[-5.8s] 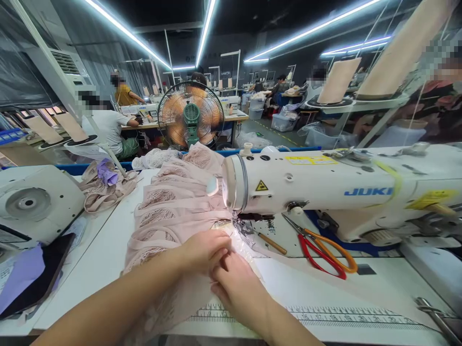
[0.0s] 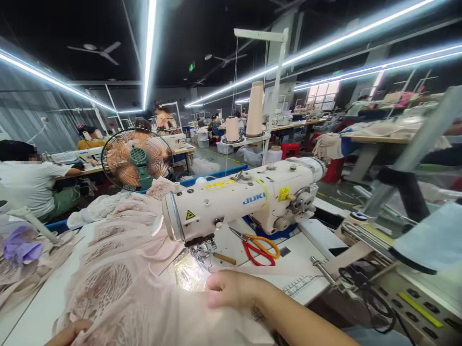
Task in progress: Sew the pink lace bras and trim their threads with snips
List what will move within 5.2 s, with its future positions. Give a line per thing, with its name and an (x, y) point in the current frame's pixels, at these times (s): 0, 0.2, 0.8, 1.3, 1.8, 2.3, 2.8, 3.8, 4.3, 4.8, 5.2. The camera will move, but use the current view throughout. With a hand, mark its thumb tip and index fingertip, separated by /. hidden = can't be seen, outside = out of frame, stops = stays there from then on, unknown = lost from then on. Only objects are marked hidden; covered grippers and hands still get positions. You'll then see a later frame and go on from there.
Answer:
pink lace bra: (141, 303) (129, 321) (113, 330) (106, 327) (111, 322) (113, 315) (109, 317) (106, 311) (97, 311) (92, 341) (131, 341)
right hand: (206, 310)/(212, 307) (199, 292)/(201, 287) (200, 283)/(193, 285) (201, 280)/(199, 286) (220, 334)/(208, 326) (213, 322)/(205, 311) (204, 314)/(192, 302) (201, 311)/(191, 303) outside outside (232, 277)/(231, 284)

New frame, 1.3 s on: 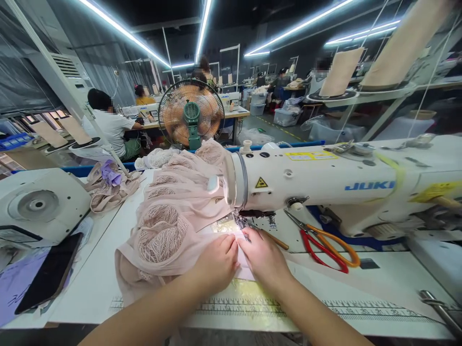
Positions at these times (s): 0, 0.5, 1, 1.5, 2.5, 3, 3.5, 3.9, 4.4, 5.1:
pink lace bra: (163, 245) (167, 244) (168, 239) (166, 240) (163, 235) (157, 232) (158, 254) (184, 266) (179, 254) (177, 252)
left hand: (239, 262)/(238, 244) (242, 250)/(235, 241) (240, 243)/(236, 233) (230, 252)/(234, 249) (223, 234)/(228, 226) (184, 247)/(197, 236) (151, 245)/(157, 237) (160, 231)/(155, 238) (225, 224)/(226, 221) (222, 248)/(232, 237)
right hand: (245, 245)/(241, 248) (261, 296)/(248, 284) (254, 284)/(245, 270) (245, 273)/(233, 258) (243, 270)/(233, 259) (162, 301)/(164, 304) (209, 318)/(211, 316) (292, 260)/(287, 265) (221, 272)/(217, 256) (228, 268)/(225, 257)

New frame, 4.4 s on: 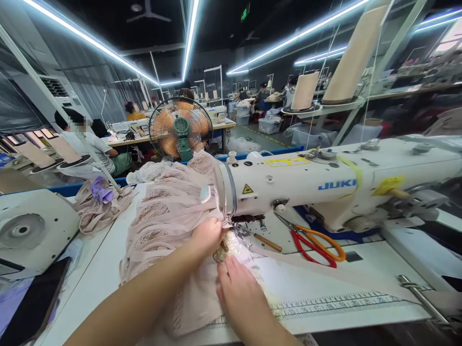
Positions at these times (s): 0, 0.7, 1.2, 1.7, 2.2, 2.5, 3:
pink lace bra: (177, 269) (175, 264) (175, 269) (176, 262) (174, 257) (174, 257) (171, 248)
left hand: (221, 233)/(222, 230) (219, 258)/(228, 246) (230, 266)/(225, 256) (231, 253)/(228, 243) (231, 254)/(229, 244) (233, 253)/(229, 243) (228, 244)/(226, 239)
right hand: (220, 284)/(215, 267) (227, 279)/(223, 268) (243, 299)/(233, 279) (245, 291)/(238, 271) (249, 286)/(242, 273) (249, 287)/(241, 272) (242, 281)/(236, 263)

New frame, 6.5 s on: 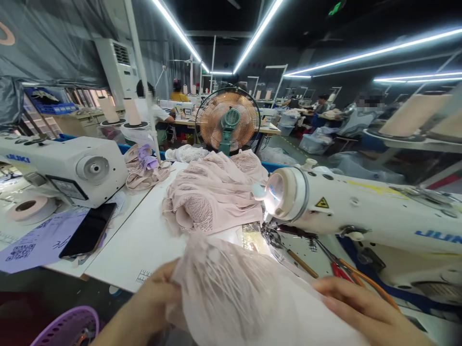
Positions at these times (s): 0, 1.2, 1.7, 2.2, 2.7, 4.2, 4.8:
pink lace bra: (242, 293) (197, 228) (197, 223) (197, 223) (200, 218) (210, 262) (204, 258)
left hand: (184, 300)/(202, 281) (267, 253)/(265, 238) (262, 241)/(261, 236) (258, 261)/(267, 258) (254, 242)/(260, 243) (202, 233)/(206, 234) (239, 231)/(243, 231)
right hand: (313, 289)/(309, 295) (291, 307)/(276, 287) (278, 294)/(267, 278) (263, 280)/(256, 264) (266, 278)/(258, 263) outside (256, 287)/(252, 270)

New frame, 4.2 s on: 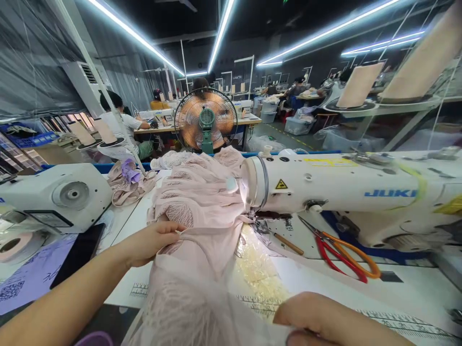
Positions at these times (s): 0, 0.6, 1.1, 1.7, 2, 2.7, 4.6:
pink lace bra: (193, 264) (194, 261) (203, 261) (206, 262) (208, 260) (206, 256) (193, 237)
left hand: (182, 238)/(189, 238) (224, 228)/(229, 227) (240, 214)/(237, 208) (250, 246)/(247, 236) (251, 242)/(246, 235) (251, 241)/(246, 235) (195, 281)/(199, 250)
right hand: (289, 331)/(281, 345) (247, 278)/(242, 262) (234, 277)/(231, 245) (260, 285)/(253, 261) (262, 276)/(257, 258) (263, 282)/(257, 261) unknown

